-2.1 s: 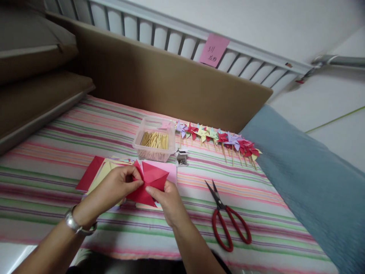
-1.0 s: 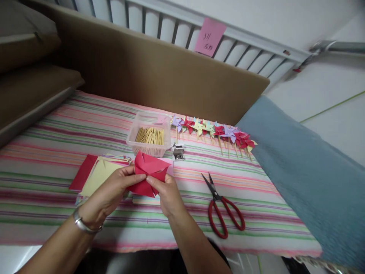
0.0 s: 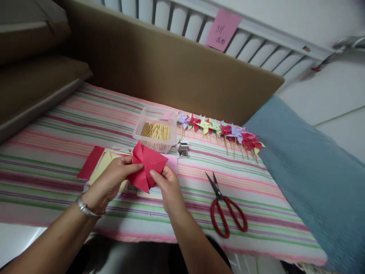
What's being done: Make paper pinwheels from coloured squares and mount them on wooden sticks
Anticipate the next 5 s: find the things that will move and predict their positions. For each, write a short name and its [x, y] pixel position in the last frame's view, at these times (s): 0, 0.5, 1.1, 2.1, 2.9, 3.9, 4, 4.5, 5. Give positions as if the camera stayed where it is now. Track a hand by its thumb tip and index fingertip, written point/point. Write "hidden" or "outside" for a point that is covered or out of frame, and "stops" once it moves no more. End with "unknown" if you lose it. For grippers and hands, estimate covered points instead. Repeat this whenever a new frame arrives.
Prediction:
red paper square with pinwheel cuts: [146, 167] [131, 164] [141, 169] [144, 173] [150, 184] [151, 185] [153, 180] [155, 172] [147, 168]
left hand: [148, 165]/[145, 166] [133, 161]/[131, 162] [144, 171]/[143, 172] [147, 176]/[146, 176] [149, 188]/[147, 190] [150, 185]/[149, 179] [150, 176]/[149, 164] [158, 172]/[157, 174] [149, 167]/[146, 168]
right hand: [152, 170]/[152, 164] [143, 184]/[132, 180] [144, 178]/[144, 180] [149, 177]/[148, 180] [153, 185]/[156, 158] [150, 187]/[153, 162] [152, 181]/[157, 159] [157, 171]/[163, 159] [157, 170]/[163, 156]

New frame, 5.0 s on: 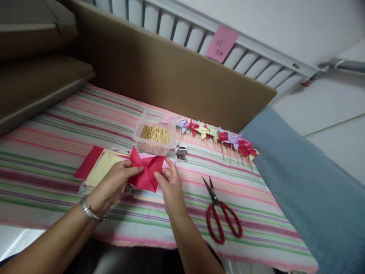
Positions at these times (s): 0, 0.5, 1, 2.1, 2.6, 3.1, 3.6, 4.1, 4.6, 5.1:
red paper square with pinwheel cuts: [145, 170] [129, 163] [139, 169] [145, 176] [145, 180] [150, 191] [155, 177] [150, 174] [134, 164] [136, 167]
left hand: [148, 168]/[145, 169] [133, 160]/[132, 160] [144, 169]/[142, 169] [150, 176]/[148, 176] [147, 181]/[147, 180] [151, 193]/[149, 194] [158, 176]/[157, 171] [154, 173]/[152, 173] [136, 161]/[136, 161] [140, 164]/[139, 165]
right hand: [156, 171]/[162, 158] [147, 181]/[137, 178] [146, 179]/[143, 180] [151, 178]/[149, 181] [156, 176]/[157, 166] [153, 192]/[148, 173] [158, 173]/[164, 167] [153, 174]/[158, 165] [152, 180]/[143, 173] [149, 183]/[141, 183]

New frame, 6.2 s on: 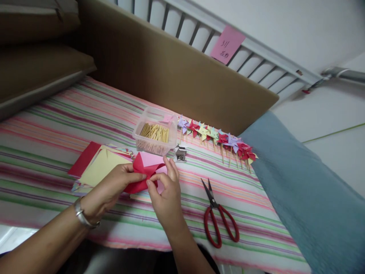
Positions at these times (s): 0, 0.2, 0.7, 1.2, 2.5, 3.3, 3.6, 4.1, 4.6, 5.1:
red paper square with pinwheel cuts: [145, 174] [145, 175] [146, 177] [147, 174] [149, 175] [143, 164] [145, 165] [145, 165] [143, 166] [140, 160]
left hand: [151, 178]/[150, 175] [150, 178]/[149, 177] [151, 178]/[150, 178] [153, 175]/[149, 175] [153, 171]/[153, 173] [147, 162]/[146, 158] [148, 163]/[147, 163] [147, 162]/[147, 159] [145, 163]/[143, 165] [141, 161]/[140, 158]
right hand: [152, 180]/[149, 183] [152, 181]/[149, 185] [152, 182]/[150, 184] [151, 180]/[149, 181] [153, 173]/[154, 175] [158, 172]/[155, 170] [159, 172]/[155, 167] [163, 168]/[165, 163] [171, 167]/[174, 160] [153, 179]/[144, 174]

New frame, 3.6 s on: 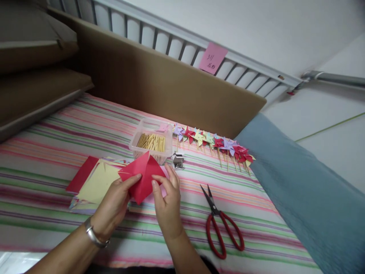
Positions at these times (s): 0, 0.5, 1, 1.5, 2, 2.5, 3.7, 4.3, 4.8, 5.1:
red paper square with pinwheel cuts: [142, 176] [142, 175] [140, 177] [137, 171] [136, 171] [144, 177] [147, 179] [144, 180] [148, 188] [148, 189]
left hand: [144, 174]/[143, 174] [143, 173]/[144, 170] [141, 174]/[140, 176] [138, 172]/[136, 169] [139, 173]/[135, 173] [147, 179]/[147, 178] [151, 179]/[150, 176] [147, 181]/[144, 179] [150, 188]/[150, 184] [151, 190]/[150, 185]
right hand: [156, 182]/[151, 178] [159, 177]/[161, 172] [167, 176]/[170, 169] [150, 189]/[141, 185] [139, 194]/[133, 194] [150, 185]/[147, 187] [151, 183]/[149, 186] [155, 181]/[157, 176] [150, 188]/[154, 175] [149, 188]/[154, 175]

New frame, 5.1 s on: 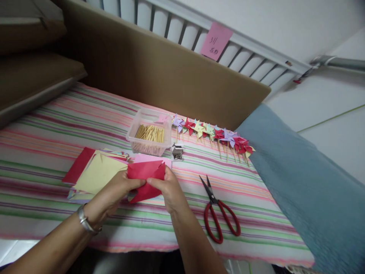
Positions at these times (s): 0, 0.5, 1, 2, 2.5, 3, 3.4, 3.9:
red paper square with pinwheel cuts: [147, 180] [147, 178] [135, 168] [130, 169] [137, 173] [140, 174] [140, 175] [146, 195]
left hand: [149, 180]/[148, 175] [150, 179]/[153, 173] [139, 168]/[137, 169] [132, 170]/[131, 171] [142, 176]/[139, 176] [144, 178]/[142, 178] [142, 181]/[141, 179] [143, 199]/[143, 200]
right hand: [147, 179]/[152, 166] [148, 175]/[154, 164] [155, 171]/[159, 160] [139, 187]/[133, 188] [143, 180]/[142, 184] [145, 180]/[144, 183] [146, 180]/[146, 180] [147, 196]/[145, 183]

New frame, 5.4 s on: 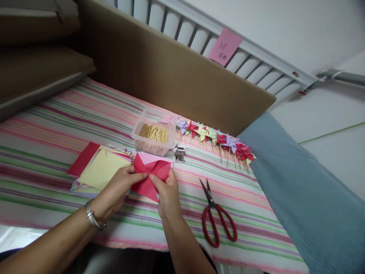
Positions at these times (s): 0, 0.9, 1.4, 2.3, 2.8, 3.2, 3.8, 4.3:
red paper square with pinwheel cuts: [149, 176] [134, 165] [139, 171] [143, 172] [143, 173] [144, 174] [145, 178] [149, 189]
left hand: [151, 174]/[151, 173] [137, 164]/[136, 164] [142, 169]/[139, 168] [147, 172]/[146, 172] [148, 174]/[147, 173] [149, 175]/[147, 176] [147, 179]/[145, 179] [147, 191]/[148, 194]
right hand: [150, 173]/[156, 166] [141, 183]/[138, 184] [148, 180]/[143, 182] [148, 178]/[146, 180] [149, 177]/[147, 181] [150, 177]/[148, 182] [154, 178]/[154, 171] [155, 191]/[147, 169]

